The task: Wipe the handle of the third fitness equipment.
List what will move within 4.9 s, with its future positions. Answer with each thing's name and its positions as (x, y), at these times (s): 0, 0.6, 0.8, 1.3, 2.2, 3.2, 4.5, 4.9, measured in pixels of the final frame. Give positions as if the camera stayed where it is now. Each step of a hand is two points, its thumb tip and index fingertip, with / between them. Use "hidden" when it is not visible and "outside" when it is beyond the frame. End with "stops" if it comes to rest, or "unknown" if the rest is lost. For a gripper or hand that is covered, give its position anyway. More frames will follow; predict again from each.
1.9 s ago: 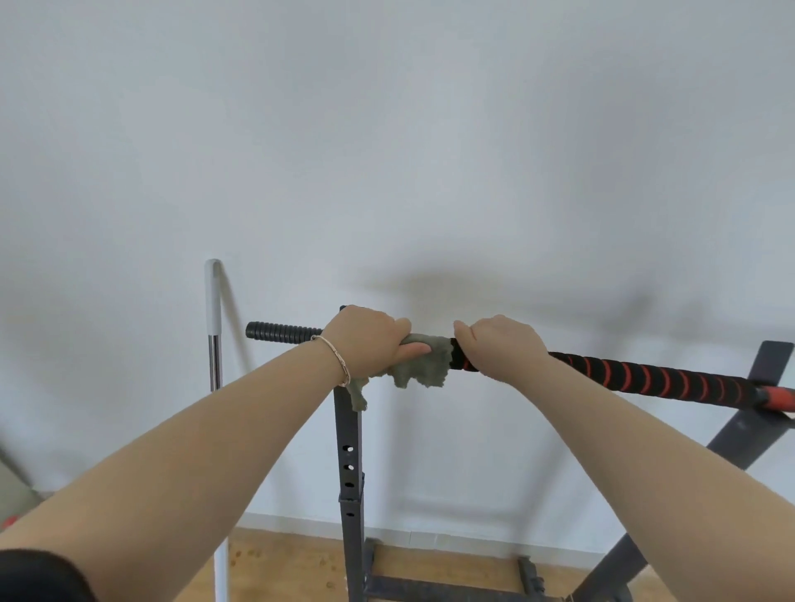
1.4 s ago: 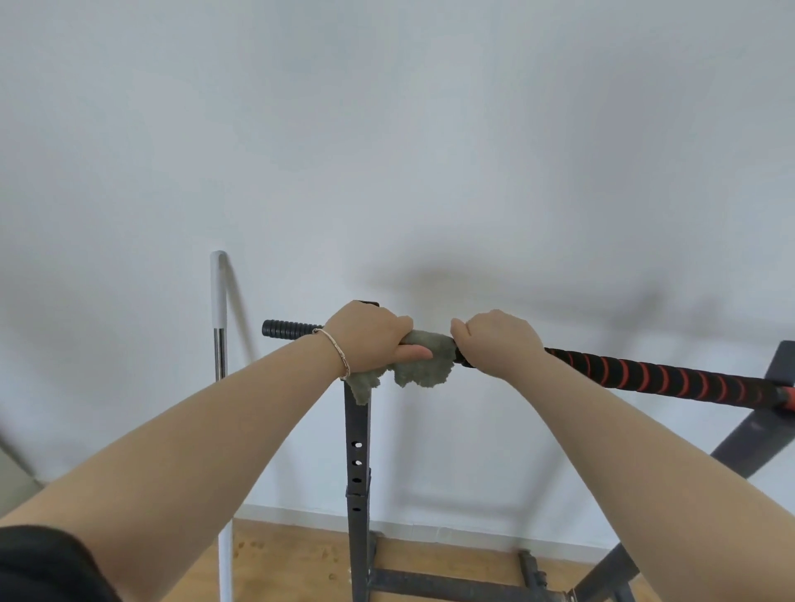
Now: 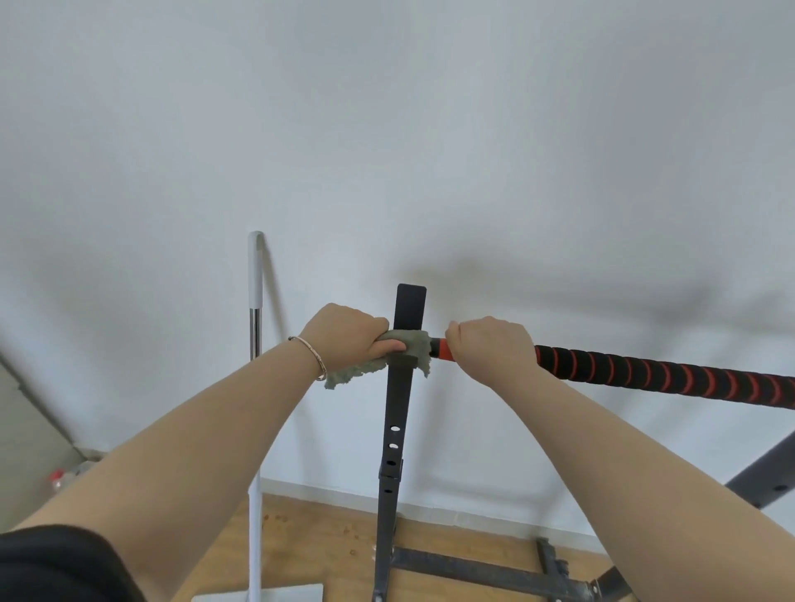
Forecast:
gray-green cleaning cloth: (400, 348) (373, 346) (371, 344) (318, 342) (484, 350) (481, 370) (473, 359) (559, 328)
left hand: (400, 343)/(363, 339) (336, 339)/(338, 333) (333, 341)/(334, 314) (305, 293)/(281, 320) (451, 318)/(437, 307) (438, 339)/(446, 343) (358, 346)/(371, 342) (429, 298)/(429, 299)
right hand: (478, 347)/(467, 342) (446, 345)/(457, 341) (456, 355)/(455, 334) (445, 340)/(456, 336) (525, 341)/(521, 327) (472, 334)/(488, 344) (496, 338)/(485, 325) (568, 281)/(577, 307)

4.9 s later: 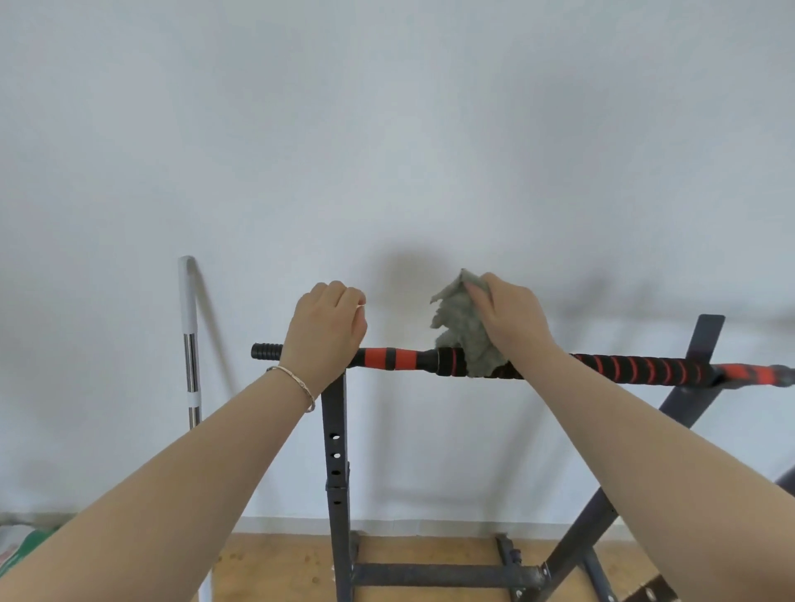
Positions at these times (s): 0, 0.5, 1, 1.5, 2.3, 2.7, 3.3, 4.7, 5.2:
gray-green cleaning cloth: (465, 324) (442, 354) (484, 385) (556, 324) (509, 364) (458, 370) (453, 368) (483, 346) (509, 337)
left hand: (348, 307)/(350, 307) (402, 348)/(404, 356) (390, 365)/(404, 364) (425, 341)/(441, 340) (423, 350)/(437, 346) (390, 348)/(400, 345) (396, 347)/(402, 350) (433, 349)/(444, 352) (405, 345)/(418, 340)
right hand: (467, 283)/(479, 305) (446, 356)/(458, 349) (458, 326)/(462, 343) (573, 290)/(549, 304) (497, 314)/(493, 341) (458, 340)/(455, 317) (446, 361)/(475, 358) (499, 337)/(514, 360) (504, 296)/(498, 325)

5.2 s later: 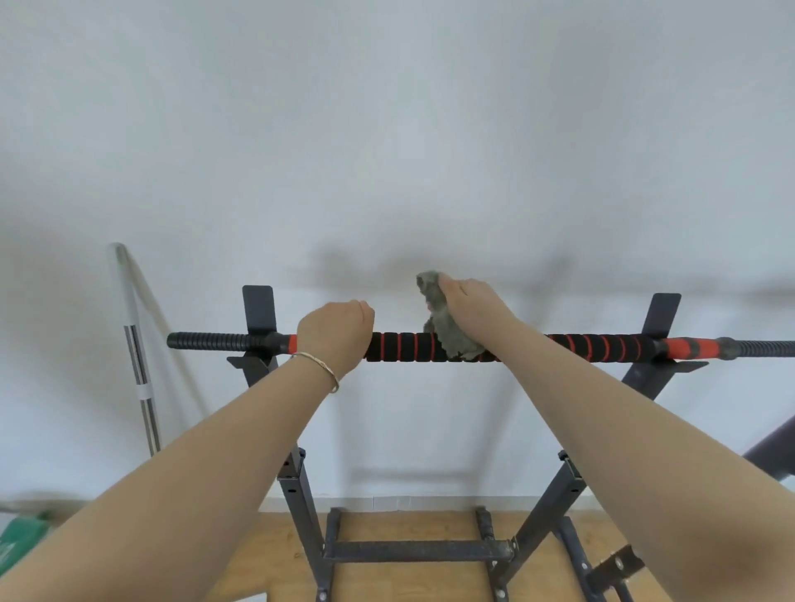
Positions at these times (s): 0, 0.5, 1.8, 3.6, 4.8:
gray-green cleaning cloth: (448, 323) (429, 371) (412, 330) (395, 349) (385, 340)
left hand: (338, 334)/(351, 329) (339, 340)/(346, 342) (353, 341)/(365, 340) (325, 338)/(336, 337) (322, 336)/(327, 336)
right hand: (441, 279)/(438, 310) (413, 336)/(422, 347) (440, 335)/(446, 344) (394, 317)/(408, 338) (387, 323)/(391, 326)

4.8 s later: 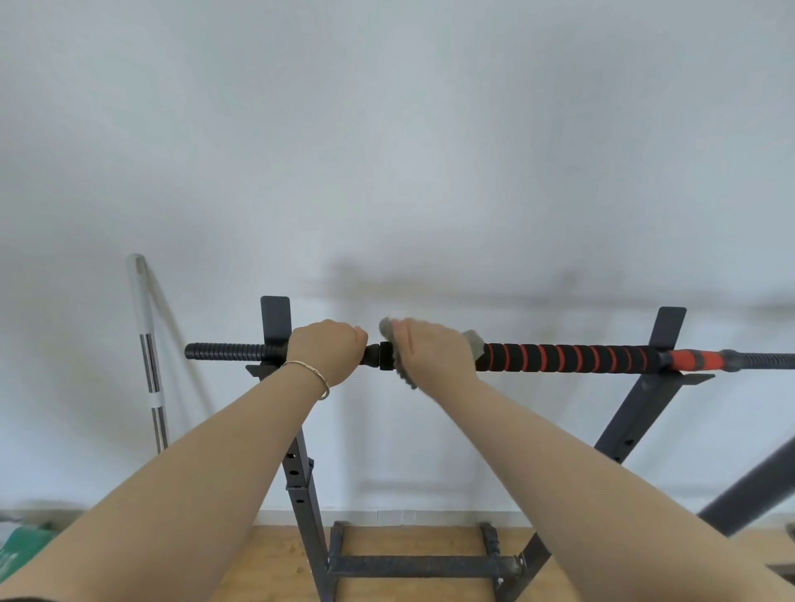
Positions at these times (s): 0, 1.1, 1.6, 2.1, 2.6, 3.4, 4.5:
gray-green cleaning cloth: (397, 350) (418, 338) (450, 365) (400, 351) (418, 374) (437, 362) (405, 366)
left hand: (336, 346)/(341, 346) (360, 355)/(371, 348) (377, 338)/(368, 358) (350, 347)/(358, 349) (340, 354)/(352, 356) (345, 363)/(353, 362) (334, 342)/(344, 334)
right hand: (400, 333)/(403, 337) (428, 342)/(437, 349) (428, 322)/(439, 347) (427, 358)/(421, 355) (419, 354)/(420, 355) (412, 328)/(416, 351) (405, 345)/(411, 345)

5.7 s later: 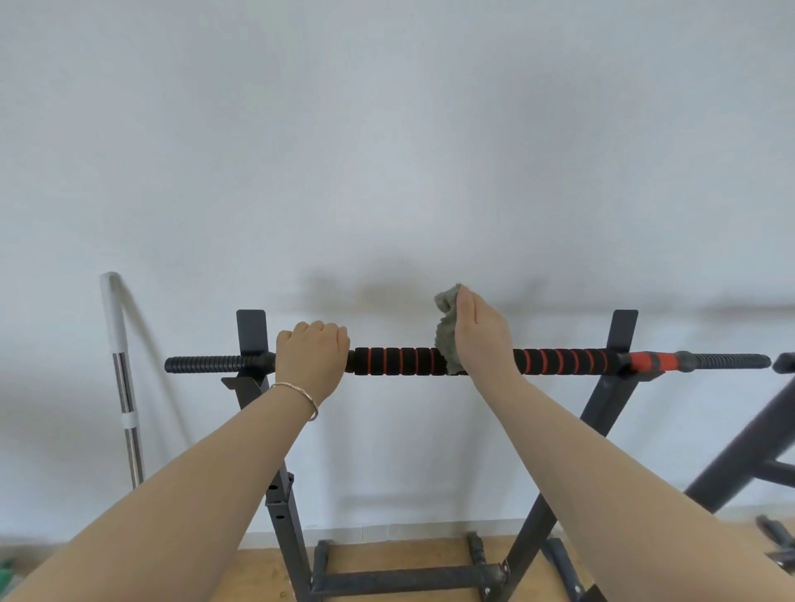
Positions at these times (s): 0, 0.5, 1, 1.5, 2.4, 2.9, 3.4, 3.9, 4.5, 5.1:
gray-green cleaning cloth: (447, 329) (395, 378) (440, 341) (434, 376) (416, 370) (440, 326) (456, 342) (404, 392) (244, 418) (231, 387)
left hand: (322, 350)/(330, 347) (324, 367)/(332, 358) (325, 350)/(338, 346) (357, 374)/(366, 372) (329, 369)/(339, 368) (364, 345)/(362, 346) (435, 339)/(436, 349) (358, 344)/(362, 351) (182, 344)/(186, 352) (189, 350)/(187, 350)
right hand: (462, 293)/(436, 309) (408, 376)/(405, 365) (442, 306)/(443, 331) (426, 339)/(435, 356) (408, 336)/(416, 354) (460, 289)/(446, 316) (466, 308)/(447, 314) (432, 356)/(429, 350) (289, 363)/(297, 372) (272, 348)/(267, 346)

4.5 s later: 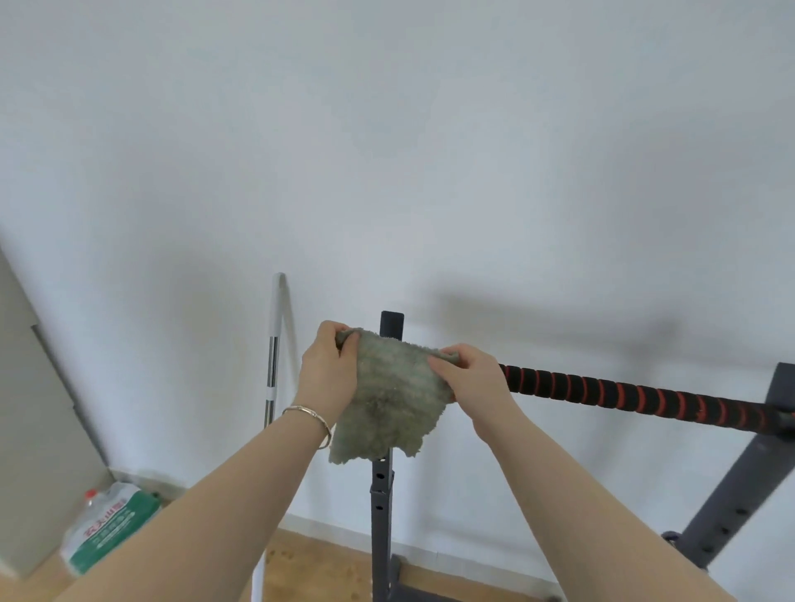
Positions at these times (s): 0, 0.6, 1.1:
gray-green cleaning cloth: (389, 397) (376, 372) (376, 391)
left hand: (351, 329)/(353, 336) (349, 337)/(348, 336) (353, 378)/(357, 373)
right hand: (429, 359)/(434, 368) (412, 345)/(408, 343) (406, 387)/(399, 389)

